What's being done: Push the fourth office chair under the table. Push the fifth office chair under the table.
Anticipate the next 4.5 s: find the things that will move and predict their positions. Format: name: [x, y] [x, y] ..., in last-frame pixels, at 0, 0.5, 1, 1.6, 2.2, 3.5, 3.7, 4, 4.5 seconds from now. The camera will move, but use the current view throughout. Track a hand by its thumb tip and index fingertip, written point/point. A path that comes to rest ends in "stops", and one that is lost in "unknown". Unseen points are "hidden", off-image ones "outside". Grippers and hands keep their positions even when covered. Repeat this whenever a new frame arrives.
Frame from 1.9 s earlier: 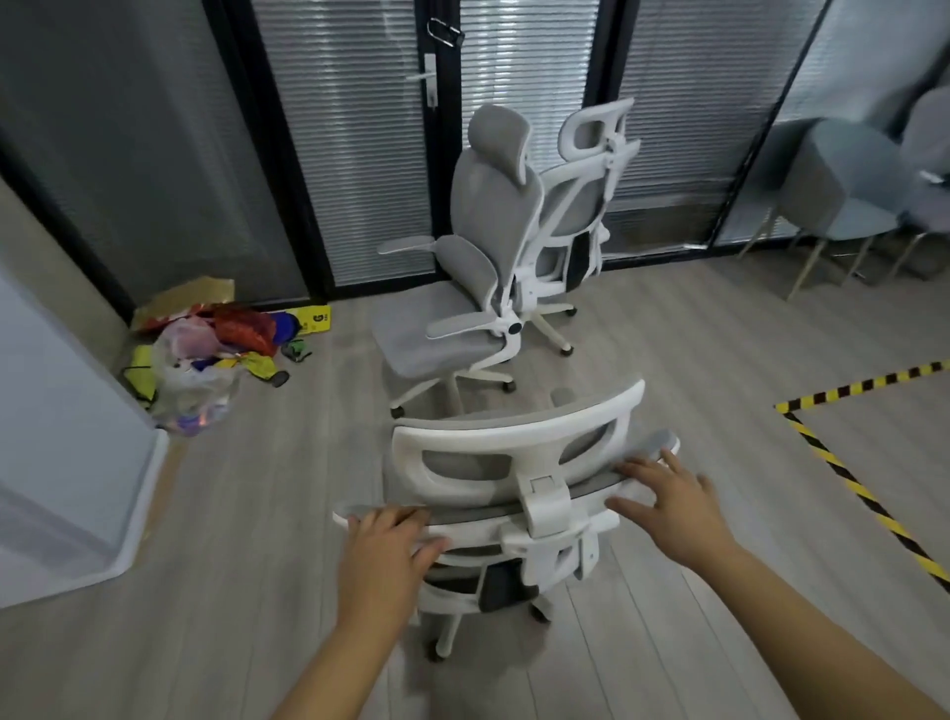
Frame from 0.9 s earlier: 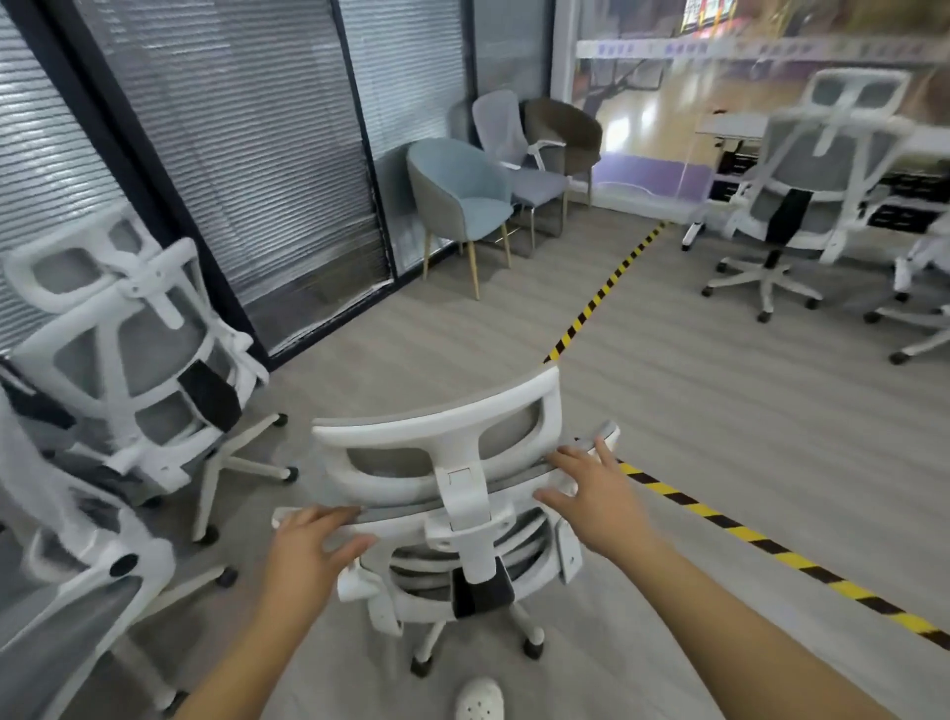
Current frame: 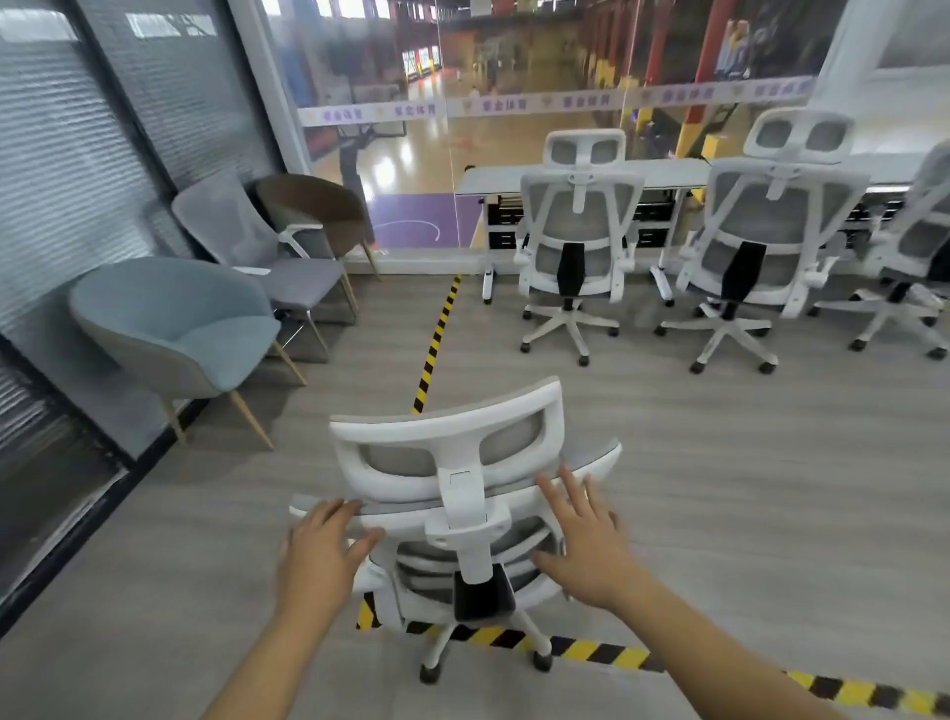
white office chair with grey mesh: [460, 527] [518, 419] [547, 364] [586, 343] stops
left hand: [377, 527]/[359, 506] [461, 362]/[459, 337] [534, 287]/[540, 266] [833, 460]/[877, 425] unknown
right hand: [532, 545]/[542, 469] [570, 368]/[580, 331] [602, 316]/[624, 287] [889, 578]/outside unknown

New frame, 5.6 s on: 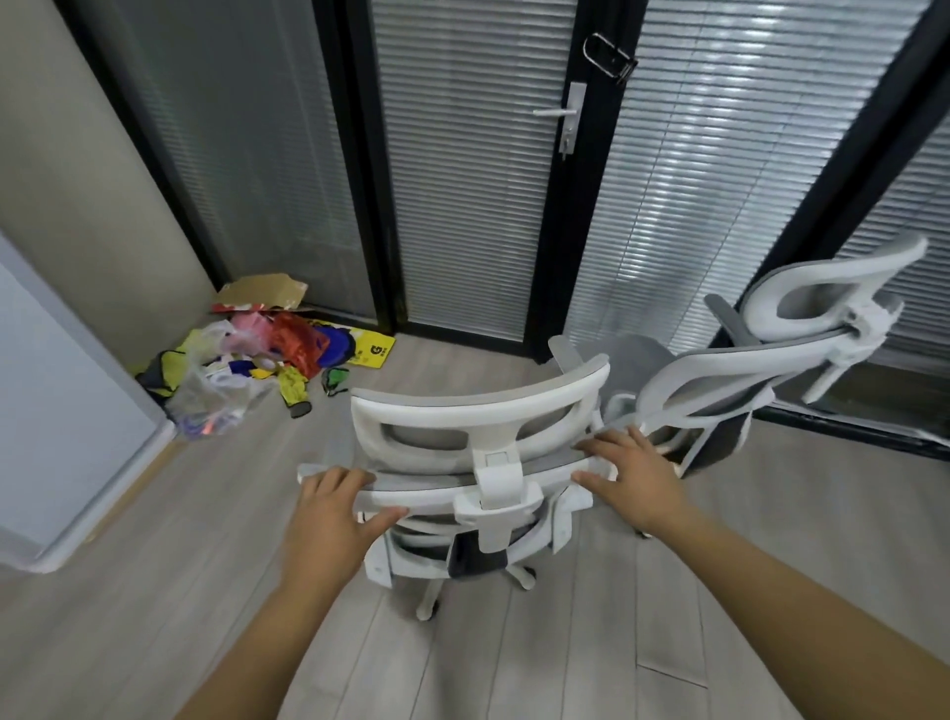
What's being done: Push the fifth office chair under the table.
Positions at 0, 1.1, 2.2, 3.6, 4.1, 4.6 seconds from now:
white office chair with grey mesh: [472, 490] outside hidden hidden hidden hidden
left hand: [404, 507]/[375, 487] outside unknown
right hand: [575, 471]/[576, 445] outside unknown

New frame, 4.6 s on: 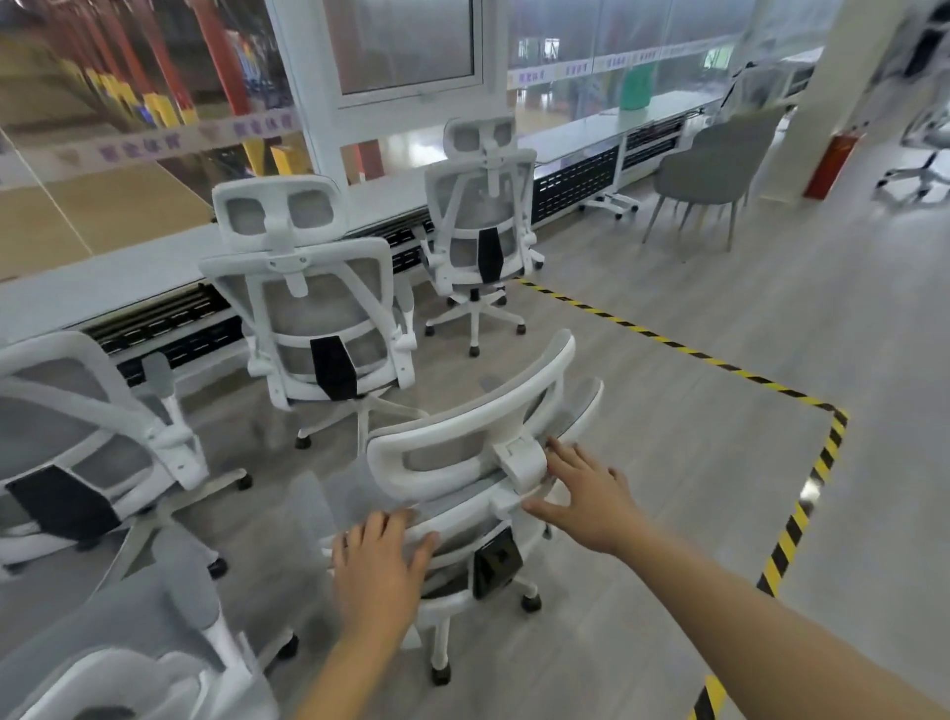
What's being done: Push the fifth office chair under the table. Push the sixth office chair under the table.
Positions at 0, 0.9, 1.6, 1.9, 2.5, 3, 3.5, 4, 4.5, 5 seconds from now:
white office chair with grey mesh: [468, 505] [453, 467] stops
left hand: [431, 531]/[415, 520] outside unknown
right hand: [523, 498]/[537, 441] outside unknown

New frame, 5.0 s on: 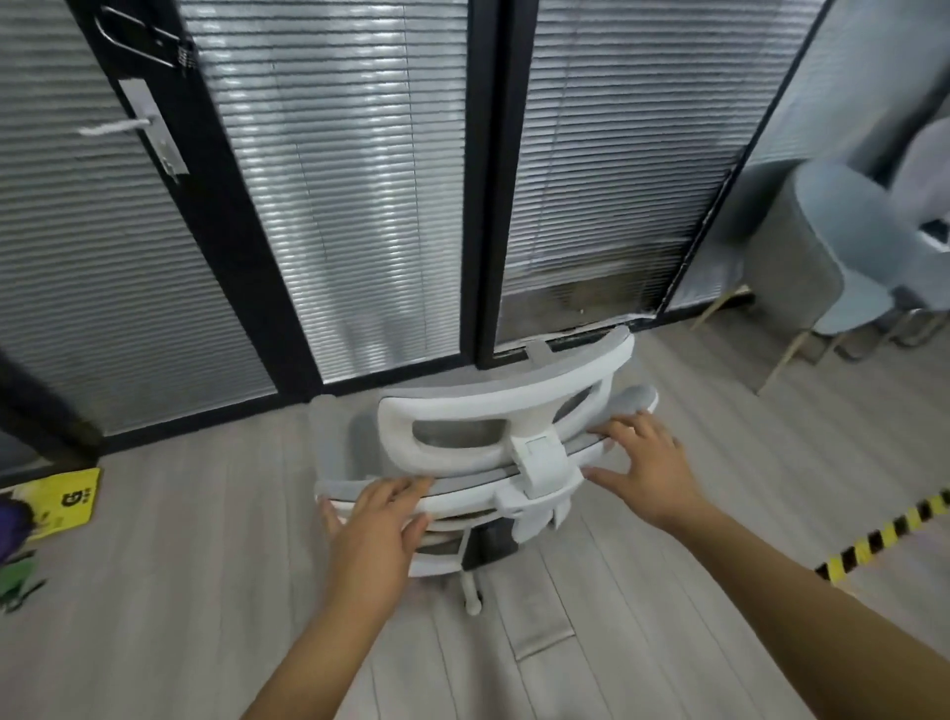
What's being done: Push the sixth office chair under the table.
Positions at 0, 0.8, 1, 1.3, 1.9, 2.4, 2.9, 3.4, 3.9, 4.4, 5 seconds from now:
white office chair with grey mesh: [490, 482] outside outside outside outside hidden hidden hidden hidden hidden hidden
left hand: [425, 514]/[430, 477] outside outside outside unknown
right hand: [582, 467]/[592, 432] outside outside unknown

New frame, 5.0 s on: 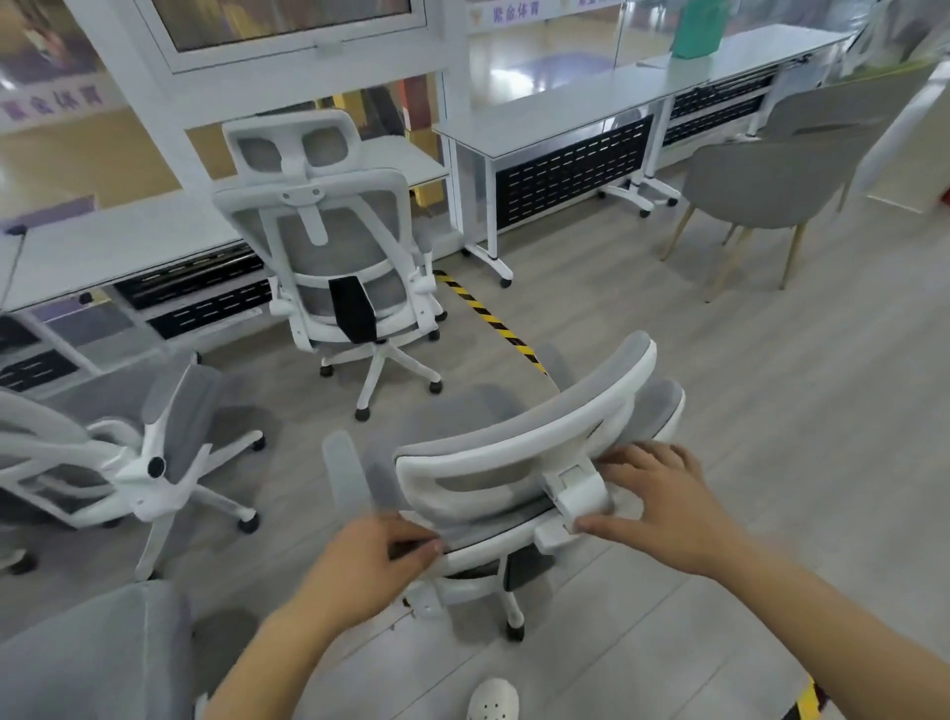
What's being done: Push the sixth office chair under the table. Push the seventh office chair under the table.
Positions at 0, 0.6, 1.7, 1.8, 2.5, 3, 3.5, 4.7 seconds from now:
white office chair with grey mesh: [512, 505] [604, 547] [392, 613] [392, 613] [392, 613] hidden hidden hidden
white office chair with grey mesh: [338, 260] [338, 260] [338, 260] [338, 260] [338, 260] [338, 260] [352, 255] [353, 274]
left hand: [440, 544]/[446, 544] [506, 623]/[485, 596] outside/[937, 414] [937, 415]/[887, 370] [603, 251]/[559, 245] [434, 209]/[389, 197] [324, 200]/[283, 179] [272, 200]/[254, 196]
right hand: [583, 519]/[582, 475] [702, 463]/[683, 468] outside/[915, 383] outside/[926, 355] [703, 199]/[684, 179] [514, 152]/[492, 128] [324, 108]/[303, 89] [344, 175]/[360, 175]

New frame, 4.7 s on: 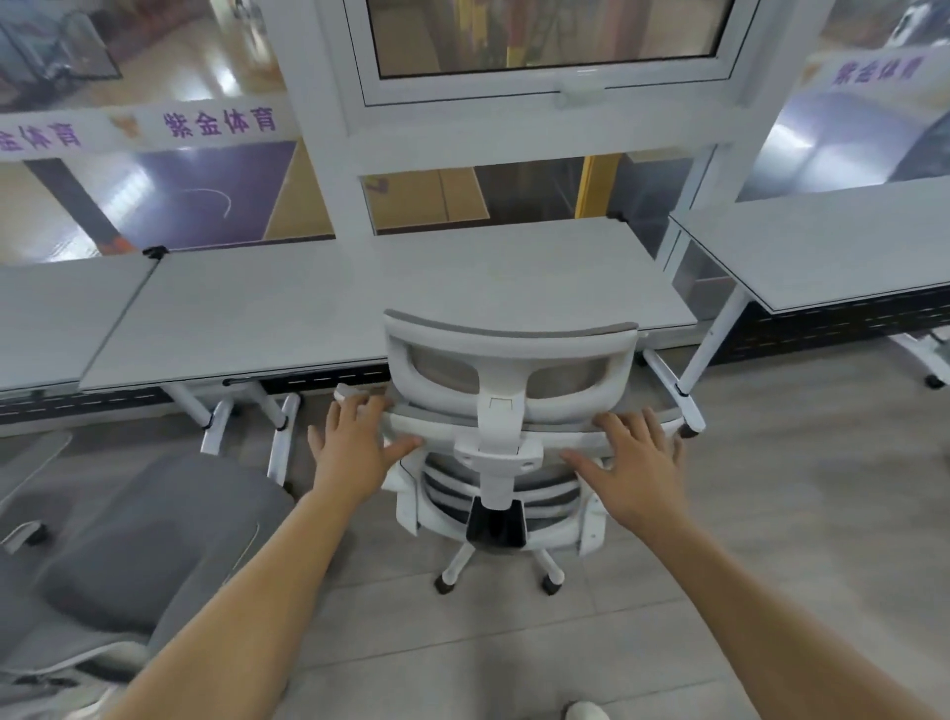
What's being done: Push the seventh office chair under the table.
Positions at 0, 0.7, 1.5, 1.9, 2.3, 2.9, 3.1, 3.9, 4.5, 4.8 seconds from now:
white office chair with grey mesh: [502, 453] [534, 510] [542, 510] [529, 495] stops
white office chair with grey mesh: [119, 579] [119, 579] [119, 579] [119, 579] [119, 579] [119, 579] [119, 579] outside outside outside
left hand: [419, 436]/[394, 406] [445, 539]/[429, 497] [460, 553]/[437, 516] [383, 590]/[345, 533] outside outside outside outside outside outside
right hand: [568, 447]/[592, 422] [651, 504]/[668, 475] [668, 523]/[691, 497] [585, 608]/[569, 561] outside outside outside outside outside outside

